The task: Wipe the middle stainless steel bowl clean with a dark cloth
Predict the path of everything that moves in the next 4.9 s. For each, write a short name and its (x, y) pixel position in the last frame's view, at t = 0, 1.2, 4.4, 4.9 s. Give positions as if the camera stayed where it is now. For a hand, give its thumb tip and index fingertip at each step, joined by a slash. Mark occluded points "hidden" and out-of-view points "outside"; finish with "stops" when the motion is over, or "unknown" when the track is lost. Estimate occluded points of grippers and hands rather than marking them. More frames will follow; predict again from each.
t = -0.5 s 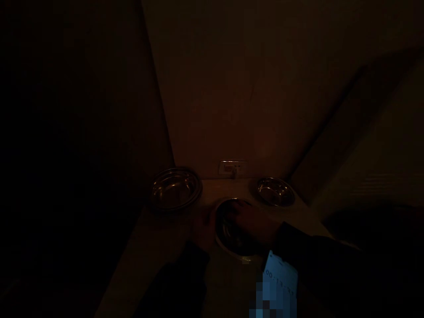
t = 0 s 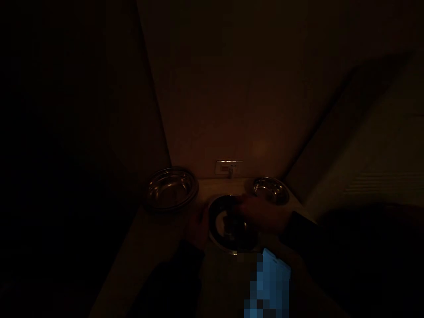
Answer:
stainless steel bowl: (232, 224) (225, 218) hidden (236, 203)
small stainless steel bowl: (269, 190) (269, 190) (272, 190) (280, 190)
dark cloth: (237, 226) (240, 221) (222, 254) (222, 254)
left hand: (207, 208)/(213, 204) (199, 206)/(203, 202) unknown
right hand: (238, 221)/(231, 222) (232, 211)/(228, 208) (292, 193)/(289, 197) (299, 192)/(297, 194)

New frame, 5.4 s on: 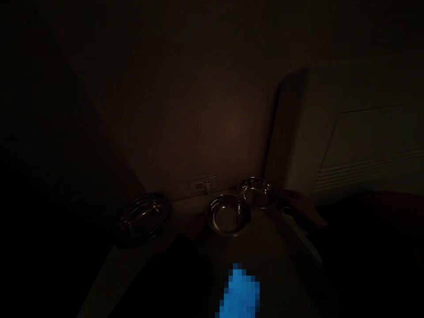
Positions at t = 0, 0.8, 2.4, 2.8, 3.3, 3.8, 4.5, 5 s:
stainless steel bowl: (228, 215) (236, 216) (235, 215) (234, 216) (236, 212) (238, 203) stops
small stainless steel bowl: (258, 193) (239, 199) (235, 210) (234, 210) (236, 208) (238, 199) stops
left hand: (211, 210)/(214, 214) (212, 198)/(215, 201) (220, 205)/(221, 209) (218, 209)/(213, 206) (222, 209)/(219, 208) (227, 200)/(224, 198) (228, 197)/(223, 196) (191, 229)/(187, 226)
right hand: (274, 191)/(274, 196) (258, 193)/(257, 198) (250, 205)/(248, 207) (252, 205)/(251, 200) (253, 200)/(249, 199) (254, 192)/(250, 192) (254, 189)/(250, 188) (237, 219)/(230, 213)

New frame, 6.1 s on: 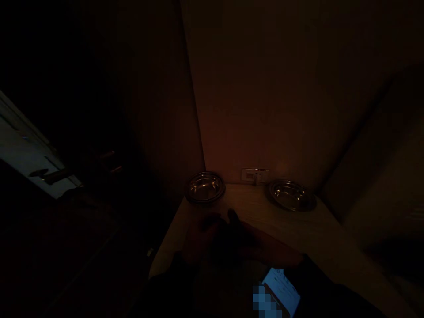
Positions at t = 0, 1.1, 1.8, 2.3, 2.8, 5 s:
dark cloth: (229, 240) (218, 225) (223, 224) (226, 234) (237, 236) hidden
smartphone with lit screen: (276, 295) (276, 295) (276, 295) (276, 295) (276, 295) (271, 282)
left hand: (218, 223)/(220, 217) (201, 219)/(197, 205) (204, 215)/(200, 204) (197, 212)/(195, 209) (199, 204)/(205, 202) unknown
right hand: (237, 248)/(227, 224) (235, 252)/(230, 231) (247, 214)/(243, 197) (251, 222)/(242, 199) (255, 222)/(248, 206) (282, 257)/(272, 240)

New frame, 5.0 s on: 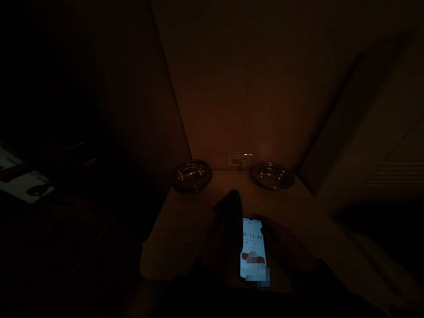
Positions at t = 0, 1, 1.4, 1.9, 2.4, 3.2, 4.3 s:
dark cloth: hidden (227, 225) (220, 207) (211, 214) (214, 244) (223, 242) (218, 236)
right hand: (262, 228)/(253, 216) (233, 200)/(224, 198) (227, 208)/(224, 194) (216, 216)/(208, 199) (225, 251)/(215, 245) (229, 231)/(218, 228) (213, 178)/(211, 184)

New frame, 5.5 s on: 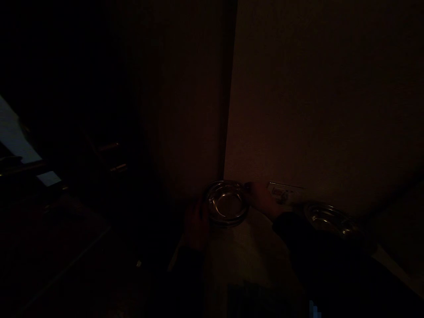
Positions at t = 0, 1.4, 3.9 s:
wide stainless steel bowl: (227, 201) (269, 215) hidden
dark cloth: (255, 299) (255, 299) (283, 247)
left hand: (203, 206)/(205, 199) (255, 212)/(249, 203) unknown
right hand: (243, 191)/(243, 193) (313, 257)/(299, 251) (309, 263)/(298, 250)

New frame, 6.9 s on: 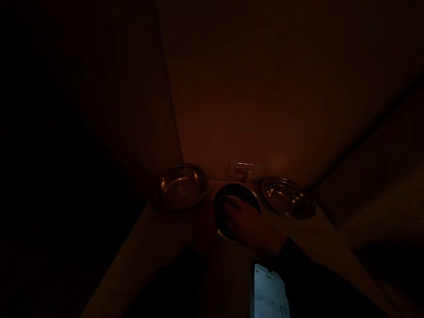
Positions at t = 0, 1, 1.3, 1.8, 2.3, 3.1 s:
wide stainless steel bowl: (238, 212) (240, 221) stops
left hand: (210, 205)/(215, 199) (214, 200)/(221, 209) (218, 199)/(223, 199) (216, 201)/(220, 195) (216, 200)/(219, 197) (219, 200)/(223, 204)
right hand: (227, 217)/(220, 209) (232, 225)/(224, 221) (232, 226)/(224, 221) (231, 226)/(223, 222) (231, 227)/(225, 224) (231, 227)/(226, 225)

